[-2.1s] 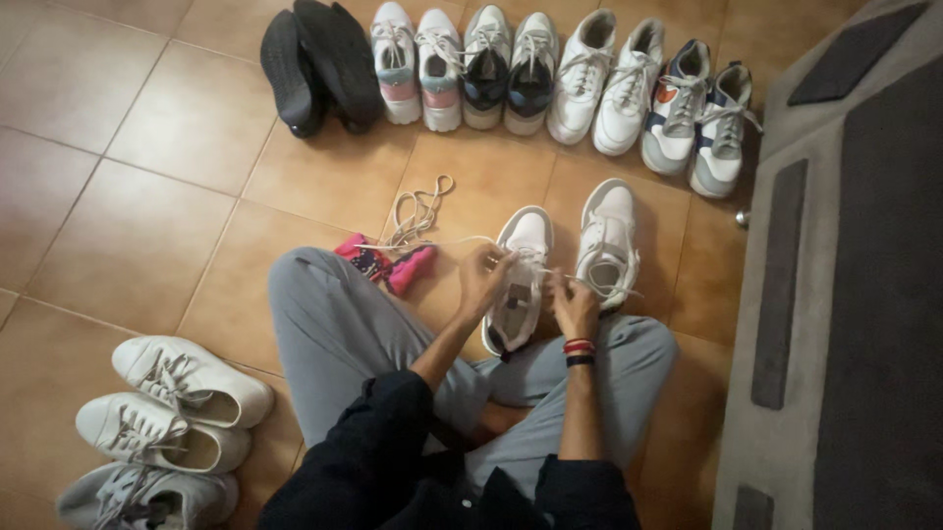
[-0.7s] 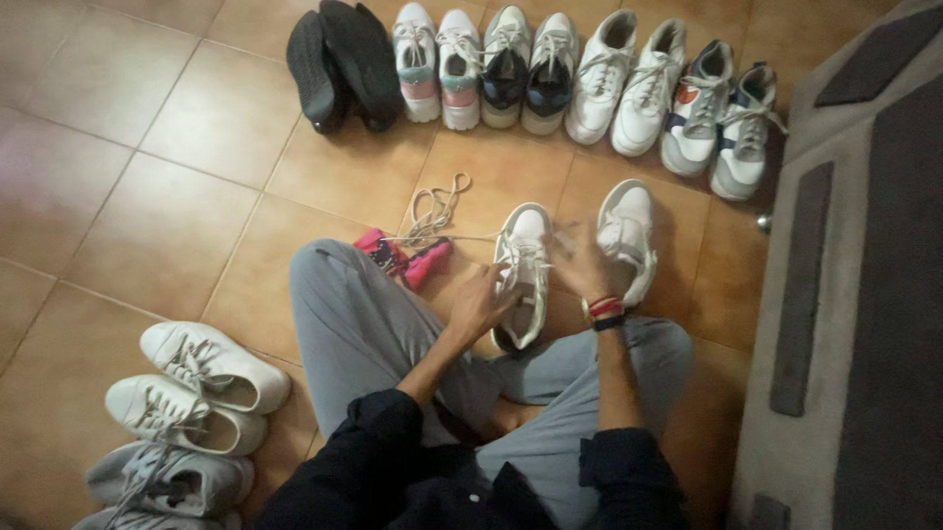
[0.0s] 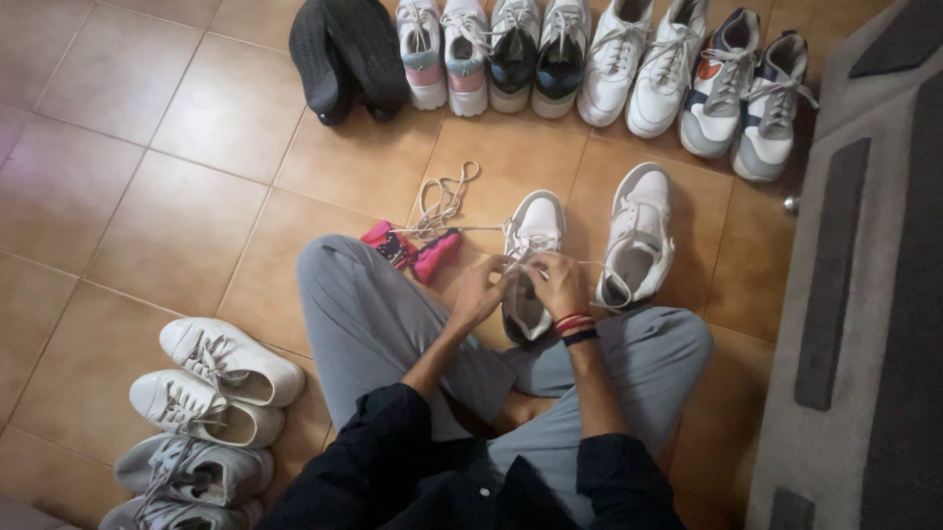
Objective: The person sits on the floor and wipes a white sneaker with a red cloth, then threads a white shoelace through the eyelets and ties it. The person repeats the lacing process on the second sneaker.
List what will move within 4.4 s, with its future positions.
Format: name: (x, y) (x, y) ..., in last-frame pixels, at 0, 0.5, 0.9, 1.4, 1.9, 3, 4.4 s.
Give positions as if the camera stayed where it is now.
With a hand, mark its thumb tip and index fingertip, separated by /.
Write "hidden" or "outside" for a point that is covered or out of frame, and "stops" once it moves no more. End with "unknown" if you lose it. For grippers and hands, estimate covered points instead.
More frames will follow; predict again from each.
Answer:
white shoelace: (522, 256) (519, 256) (520, 255) (521, 253) (511, 252) (494, 265) (541, 258)
left hand: (515, 272)/(510, 260) (512, 271)/(507, 258) (512, 270)/(509, 258) (508, 264)/(512, 256) (491, 245)/(485, 242) (387, 229)/(387, 227) (543, 261)/(541, 251)
right hand: (525, 266)/(529, 263) (528, 262)/(533, 263) (524, 262)/(529, 264) (524, 263)/(527, 262) (531, 274)/(542, 240) (549, 272)/(567, 248) (561, 266)/(566, 263)

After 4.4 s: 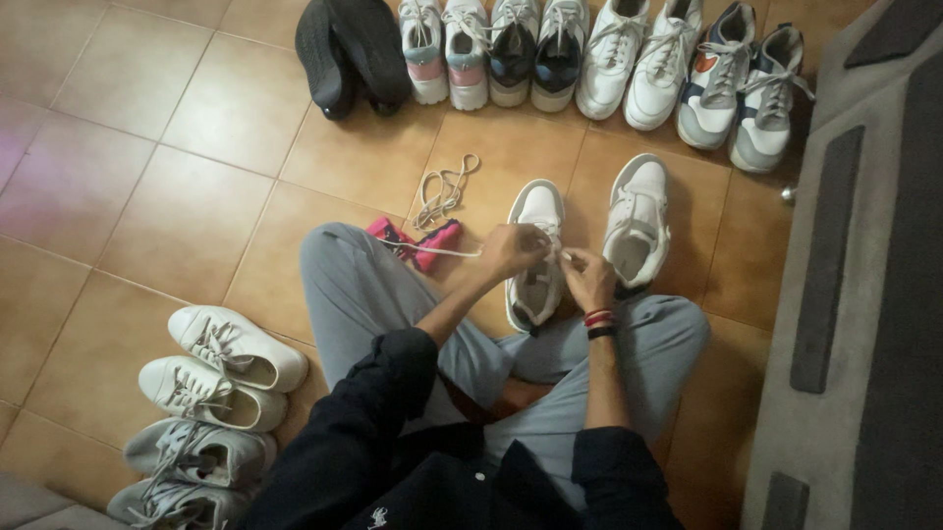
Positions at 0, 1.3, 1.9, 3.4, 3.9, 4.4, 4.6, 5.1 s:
white shoelace: (542, 247) (547, 248) (545, 249) (544, 250) (551, 264) (554, 267) (549, 267) (536, 257)
left hand: (545, 250)/(542, 240) (545, 251)/(547, 248) (548, 250)/(542, 251) (536, 266)/(520, 244) (516, 273)/(501, 245) (523, 277)/(504, 259) (521, 279)/(509, 259) (504, 281)/(514, 263)
right hand: (562, 256)/(568, 253) (562, 258)/(566, 254) (560, 261)/(565, 254) (584, 243)/(586, 243) (795, 271)/(794, 278) (802, 245)/(806, 245) (745, 220)/(744, 217) (572, 214)/(579, 205)

